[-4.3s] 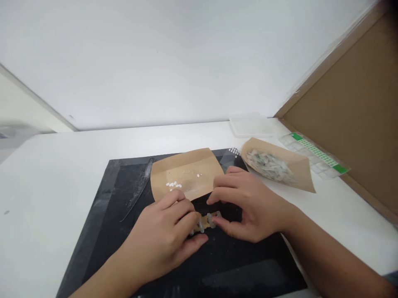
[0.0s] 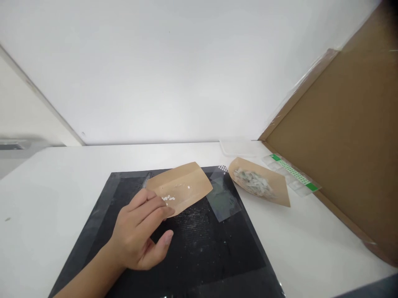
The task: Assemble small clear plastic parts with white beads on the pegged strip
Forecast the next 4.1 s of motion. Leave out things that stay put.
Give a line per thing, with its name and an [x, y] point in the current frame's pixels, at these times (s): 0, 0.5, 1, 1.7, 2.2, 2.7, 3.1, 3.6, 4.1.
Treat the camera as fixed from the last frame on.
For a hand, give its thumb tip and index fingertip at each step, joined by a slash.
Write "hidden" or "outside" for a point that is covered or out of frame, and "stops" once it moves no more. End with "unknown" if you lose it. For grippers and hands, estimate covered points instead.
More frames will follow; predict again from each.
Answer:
paper tray with white beads: [180, 189] [180, 189] [180, 189] [180, 189] [180, 189] [179, 187] [182, 193] [191, 203] [191, 204]
paper tray of clear nail tips: [259, 182] [259, 182] [259, 182] [259, 182] [259, 182] [259, 182] [259, 182] [243, 179] [246, 179]
left hand: [167, 229]/[177, 216] [159, 225]/[174, 222] [162, 215]/[175, 213] [154, 254]/[174, 224] [162, 256]/[176, 220] [177, 210]/[182, 207] [181, 219]/[176, 226] [186, 235]/[185, 229] [190, 249]/[185, 228]

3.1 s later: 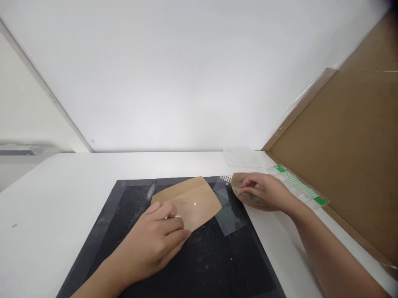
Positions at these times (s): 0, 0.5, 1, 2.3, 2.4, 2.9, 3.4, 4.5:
paper tray with white beads: [187, 204] [197, 215] stops
paper tray of clear nail tips: [254, 191] [252, 192] [254, 192] [259, 192] stops
left hand: [187, 232]/[182, 239] [192, 249]/[192, 243] [197, 266]/[191, 242] [197, 270]/[193, 243] [196, 270]/[192, 244] [196, 263]/[193, 243] [192, 258]/[193, 244] [190, 250]/[192, 243]
right hand: [242, 186]/[245, 190] [242, 183]/[241, 186] [245, 185]/[242, 182] [256, 194]/[253, 183] [258, 200]/[253, 184] [258, 196]/[251, 189] [259, 185]/[256, 181] [260, 180]/[255, 179]

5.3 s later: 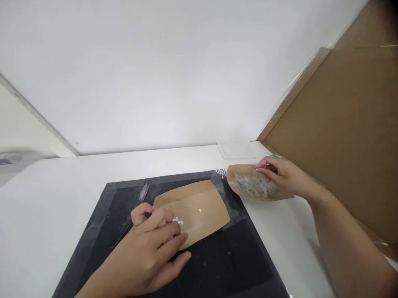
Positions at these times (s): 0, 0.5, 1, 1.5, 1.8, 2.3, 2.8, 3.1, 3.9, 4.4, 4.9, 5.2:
paper tray with white beads: [192, 213] [192, 213] [192, 213] [192, 213] [192, 213] [190, 216] [191, 215] [189, 216] [189, 218] stops
small clear plastic nail tip: hidden hidden [249, 174] [201, 226] [199, 228] [183, 208] [183, 207] [182, 207] [183, 208] [183, 209] [184, 223] [188, 221]
left hand: [185, 247]/[188, 240] [181, 239]/[187, 238] [179, 234]/[185, 238] [192, 236]/[200, 226] [187, 225]/[197, 229] [176, 213]/[181, 211] [174, 211]/[180, 210] [174, 211]/[180, 211] [175, 211]/[180, 212] [176, 213]/[181, 214] [182, 223]/[188, 227] [182, 226]/[195, 222]
right hand: [255, 168]/[257, 171] [254, 169]/[255, 173] [250, 171]/[249, 173] [206, 228]/[211, 223] [201, 227]/[200, 229] [211, 201]/[216, 206] [216, 189]/[211, 179] [215, 194]/[209, 179] [207, 199]/[204, 193] [208, 198]/[209, 200] [184, 226]/[183, 220] [190, 223]/[191, 221]

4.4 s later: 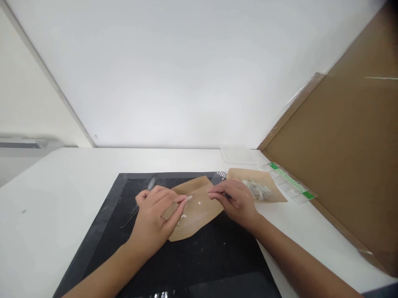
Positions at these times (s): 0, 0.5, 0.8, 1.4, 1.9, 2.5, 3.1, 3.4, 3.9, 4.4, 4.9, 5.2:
black curved nail file: [141, 203] [141, 203] [141, 203] [145, 194] [145, 194] [144, 174] [174, 180] [180, 188] [188, 195] [187, 200] [182, 198] [182, 196]
small clear plastic nail tip: [188, 198] [189, 207] [192, 206] [210, 182] [208, 184] [212, 182] [211, 186] [210, 189] [202, 201] [200, 193] [189, 196] [187, 196]
left hand: [182, 200]/[186, 201] [187, 207]/[192, 211] [187, 209]/[199, 207] [146, 193]/[135, 206] [142, 198]/[137, 207] [138, 178]/[138, 182] [171, 186]/[170, 180] [179, 193]/[178, 189] [186, 203]/[190, 190] [188, 203]/[190, 200] [184, 203]/[188, 212] [182, 201]/[185, 212]
right hand: [210, 192]/[210, 194] [189, 210]/[189, 205] [194, 207]/[195, 207] [211, 186]/[209, 186] [210, 187]/[206, 186] [216, 182]/[213, 184] [213, 189]/[213, 192] [214, 191]/[213, 195] [207, 202]/[214, 211] [204, 194]/[208, 204] [197, 195]/[201, 208] [194, 193]/[198, 205]

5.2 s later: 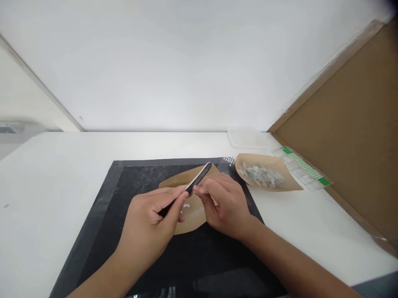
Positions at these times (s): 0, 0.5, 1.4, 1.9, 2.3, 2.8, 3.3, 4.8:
small clear plastic nail tip: [194, 190] [196, 183] [194, 190] [196, 184] [204, 180] [202, 180] [200, 180] [192, 194]
left hand: [188, 196]/[192, 208] [187, 195]/[195, 196] [188, 197]/[192, 210] [186, 194]/[191, 199] [189, 199]/[200, 190] [186, 191]/[188, 173] [189, 198]/[198, 187] [188, 195]/[189, 224]
right hand: [202, 186]/[208, 199] [200, 185]/[207, 198] [202, 185]/[207, 199] [201, 181]/[207, 192] [207, 181]/[211, 187] [206, 182]/[207, 188] [204, 180]/[208, 190] [198, 187]/[205, 201]

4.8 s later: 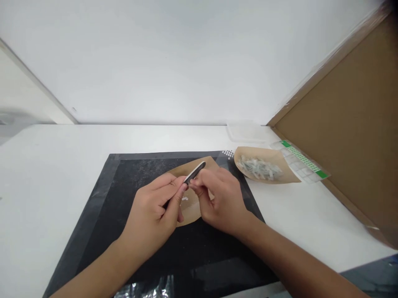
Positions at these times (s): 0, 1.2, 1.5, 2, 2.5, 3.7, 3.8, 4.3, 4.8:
small clear plastic nail tip: [190, 184] [201, 170] [189, 182] [202, 169] [202, 169] [186, 184] [194, 170] [195, 168] [190, 175]
left hand: [186, 185]/[187, 213] [190, 189]/[201, 184] [190, 187]/[199, 186] [193, 188]/[196, 188] [188, 187]/[187, 208] [185, 184]/[185, 200] [185, 184]/[187, 200] [186, 186]/[186, 202] [185, 186]/[194, 190]
right hand: [196, 178]/[203, 191] [203, 172]/[205, 178] [197, 179]/[201, 190] [206, 169]/[210, 179] [207, 169]/[209, 177] [196, 175]/[200, 189] stops

